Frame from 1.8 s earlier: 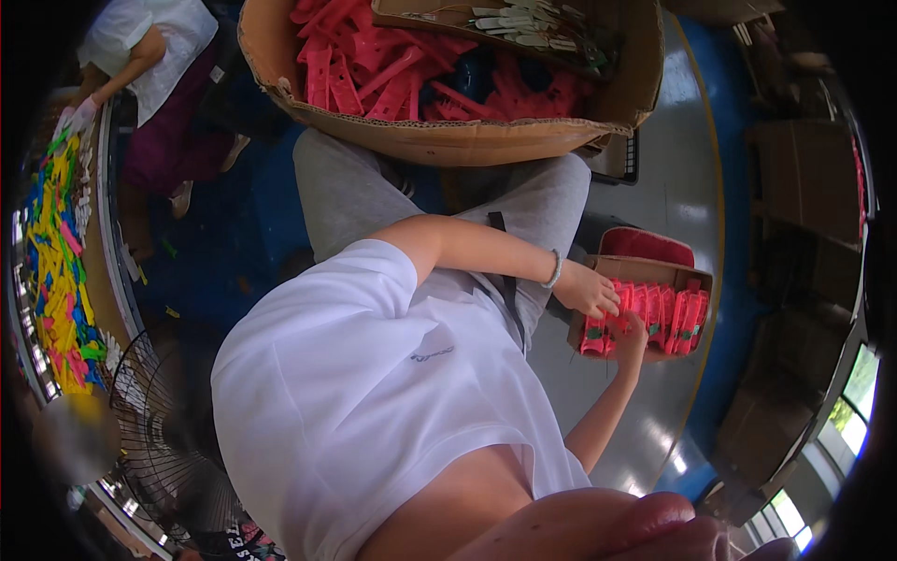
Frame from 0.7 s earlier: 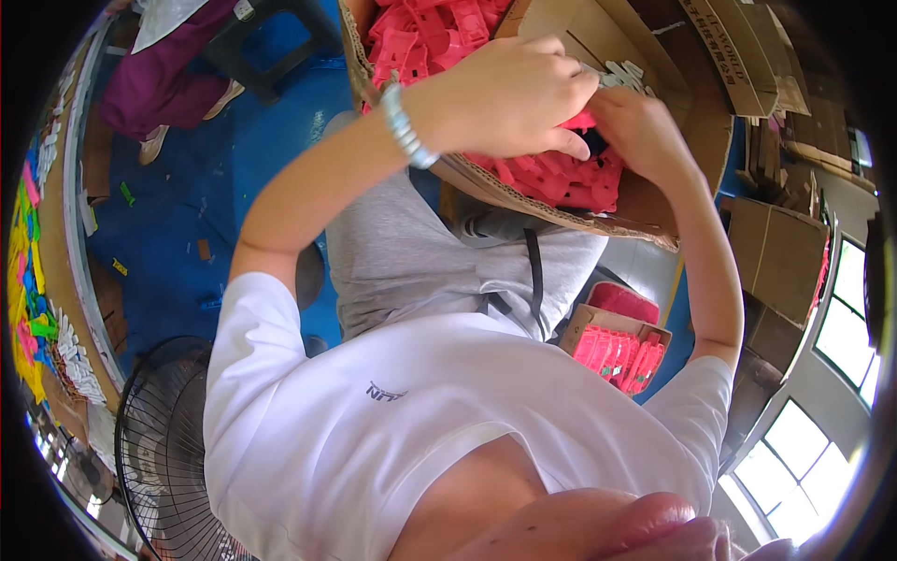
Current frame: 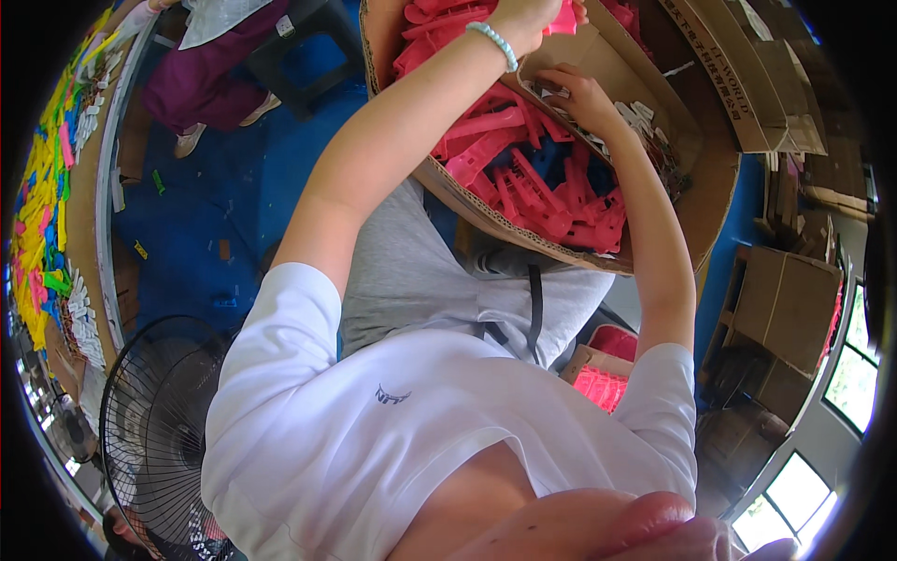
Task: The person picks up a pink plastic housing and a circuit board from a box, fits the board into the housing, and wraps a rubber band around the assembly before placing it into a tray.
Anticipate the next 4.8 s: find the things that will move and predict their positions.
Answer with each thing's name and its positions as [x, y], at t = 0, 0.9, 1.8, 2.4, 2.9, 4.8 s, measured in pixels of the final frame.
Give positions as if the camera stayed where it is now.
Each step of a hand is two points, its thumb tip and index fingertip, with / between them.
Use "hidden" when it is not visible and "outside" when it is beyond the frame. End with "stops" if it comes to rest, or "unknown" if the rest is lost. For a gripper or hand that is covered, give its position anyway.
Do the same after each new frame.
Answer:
pink plastic housing: [562, 17] [618, 2] [671, 32] [667, 41] [661, 45] [671, 45]
green circuit board with wires: [555, 91] [636, 48] [645, 49] [648, 57] stops
left hand: outside [625, 45]/[623, 22] [654, 41]/[661, 12] [648, 44]/[657, 21] stops
right hand: [549, 100]/[539, 74] [653, 58]/[649, 50] [663, 56]/[663, 49] [670, 63]/[680, 49] [667, 66]/[677, 51] [658, 59]/[665, 46]

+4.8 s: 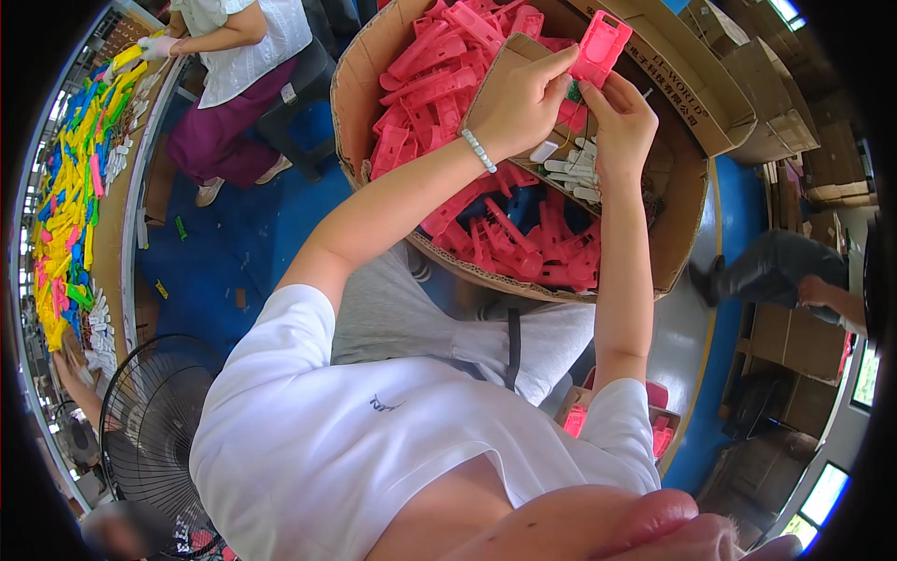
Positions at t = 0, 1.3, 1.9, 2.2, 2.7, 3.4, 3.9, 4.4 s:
pink plastic housing: [593, 66] [533, 24] [575, 77] [575, 81] [582, 107] [582, 91] [580, 82] [624, 169]
green circuit board with wires: [575, 91] hidden [561, 110] [556, 111] [566, 131] [565, 116] [561, 107] [600, 205]
left hand: [570, 78]/[576, 50] [547, 42]/[541, 19] [580, 78]/[590, 57] [577, 82]/[592, 66] [580, 89]/[603, 101] [580, 79]/[586, 97] [575, 65]/[582, 70] [598, 160]/[621, 151]
right hand: [586, 84]/[594, 69] [609, 85]/[617, 78] [619, 83]/[617, 65] [621, 78]/[618, 66] [625, 84]/[620, 64] [606, 94]/[597, 72] [598, 73]/[595, 61] [576, 221]/[622, 187]

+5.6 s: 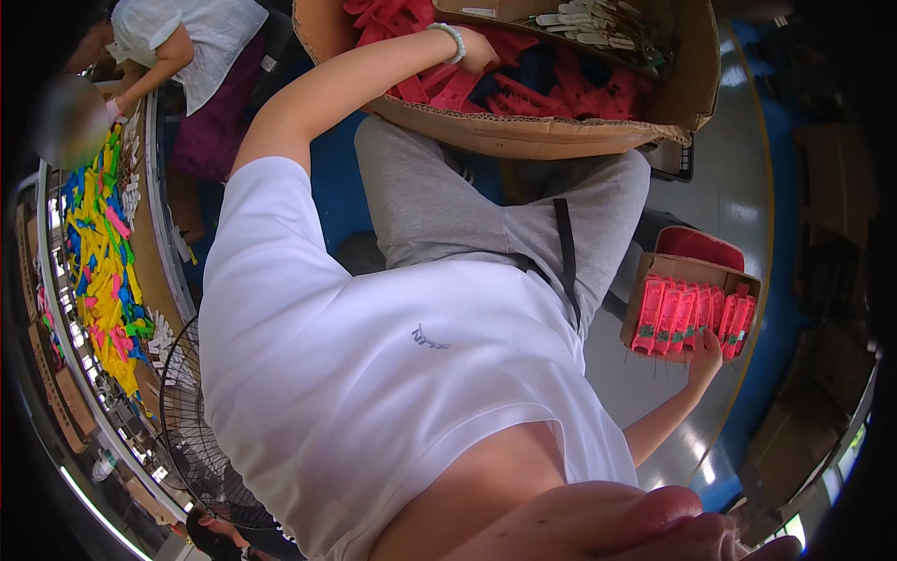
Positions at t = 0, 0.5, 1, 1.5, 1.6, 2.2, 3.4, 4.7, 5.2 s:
pink plastic housing: hidden [521, 62] outside outside outside outside outside outside outside
left hand: [478, 70]/[495, 65] [521, 62]/[549, 47] outside outside outside outside outside outside outside
right hand: [700, 333]/[706, 328] [739, 135]/[742, 126] outside [655, 9]/outside [664, 30]/[661, 20] outside outside outside outside

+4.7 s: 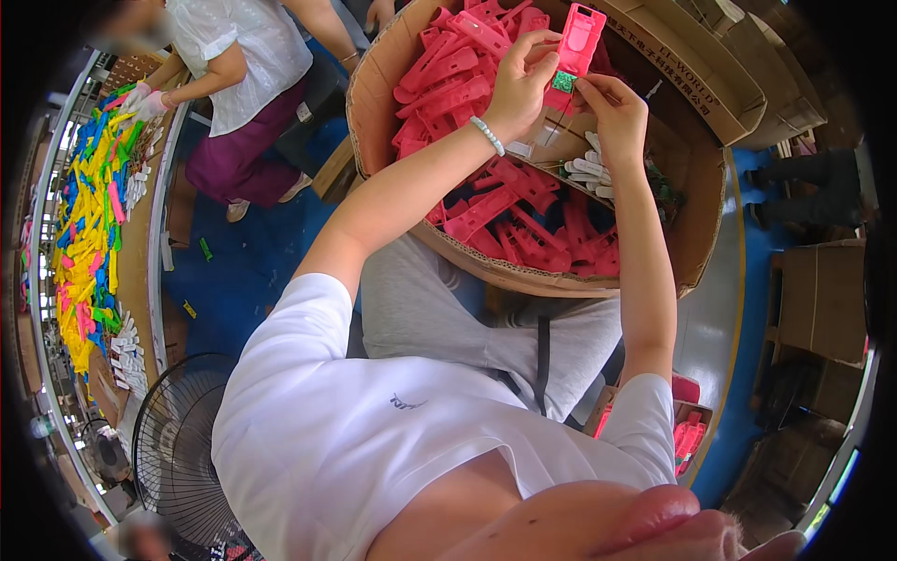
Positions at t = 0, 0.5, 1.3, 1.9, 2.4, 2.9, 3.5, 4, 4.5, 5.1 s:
pink plastic housing: [573, 56] [583, 57] [566, 40] [586, 99] [582, 102] [600, 112] [632, 100] [676, 243] [688, 443] [663, 432]
green circuit board with wires: [563, 83] [573, 83] [565, 49] [572, 117] [567, 121] [584, 129] [596, 133] [658, 249] hidden hidden
left hand: [558, 58]/[560, 37] [565, 66]/[569, 43] [551, 27]/outside [580, 77]/[597, 92] [584, 84]/[595, 103] [591, 87]/[613, 112] [610, 104]/[609, 105] [678, 224]/[685, 238] [566, 280]/[581, 269] [576, 162]/[582, 155]
right hand: [581, 83]/[578, 77] [587, 83]/[588, 77] [572, 116]/[564, 100] [636, 73]/[639, 66] [631, 76]/[633, 68] [637, 82]/[637, 67] [628, 96]/[627, 84] [710, 223]/[710, 205] [682, 441]/[691, 437] [653, 435]/[655, 432]

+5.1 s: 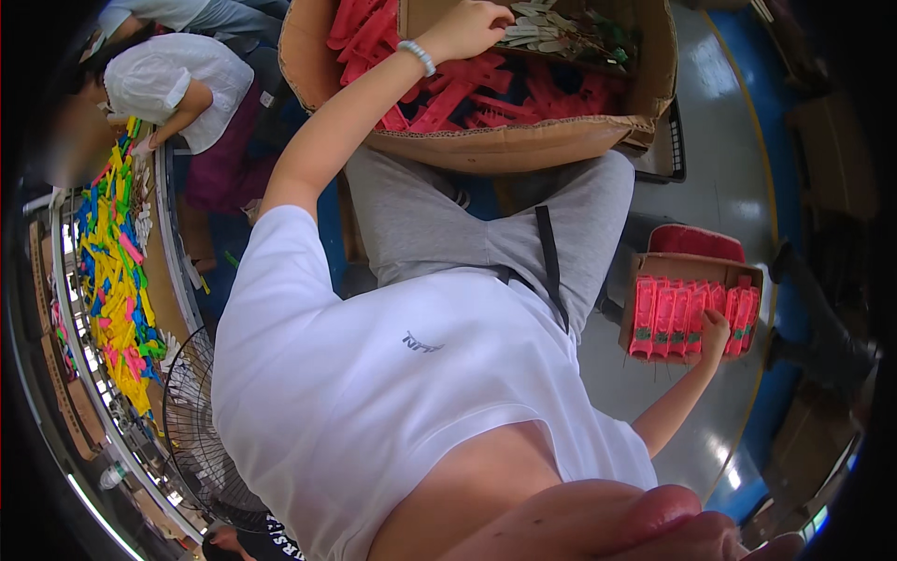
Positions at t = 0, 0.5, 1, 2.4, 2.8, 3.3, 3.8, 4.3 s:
left hand: [505, 28]/[511, 21] [488, 96]/[500, 90] [483, 94]/[486, 84] outside outside outside outside outside
right hand: [706, 313]/[708, 310] [739, 238]/[744, 228] [578, 56]/[570, 37] outside outside outside outside outside

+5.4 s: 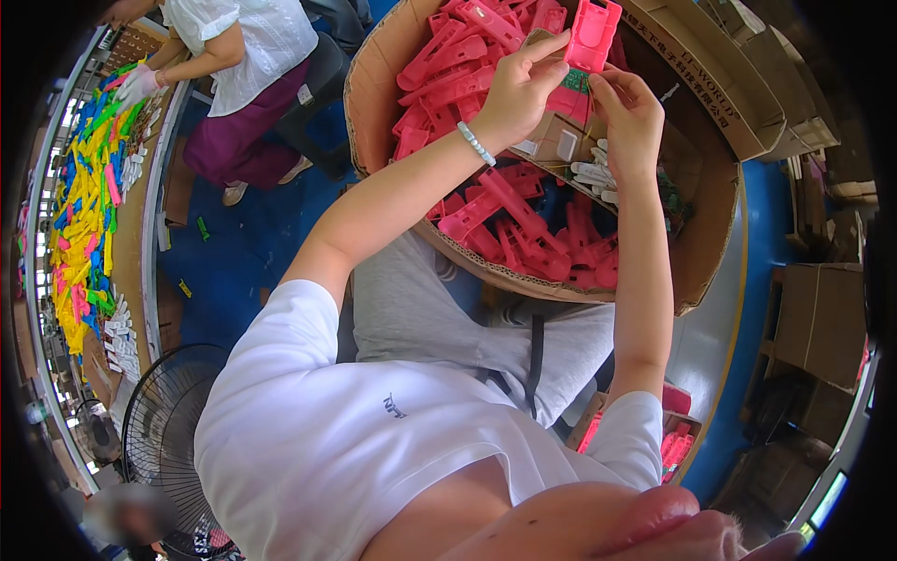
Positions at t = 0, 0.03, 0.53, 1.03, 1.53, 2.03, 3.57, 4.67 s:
pink plastic housing: [584, 59] [584, 59] [579, 55] [537, 37] [550, 54] [588, 107] [644, 354] [671, 444]
green circuit board with wires: [576, 80] [576, 80] [579, 75] [542, 56] [549, 81] [577, 126] [605, 372] hidden
left hand: [568, 68]/[568, 33] [567, 67]/[567, 33] [567, 48]/[573, 12] [536, 30]/[538, 6] [558, 52]/[552, 19] [588, 82]/[605, 65] [616, 354]/[626, 337] [507, 205]/[530, 203]
right hand: [593, 77]/[595, 73] [594, 77]/[596, 71] [602, 70]/[603, 59] [586, 113]/[588, 102] [620, 84]/[620, 71] [633, 66]/[634, 59] [642, 365]/[665, 350] [660, 443]/[671, 440]

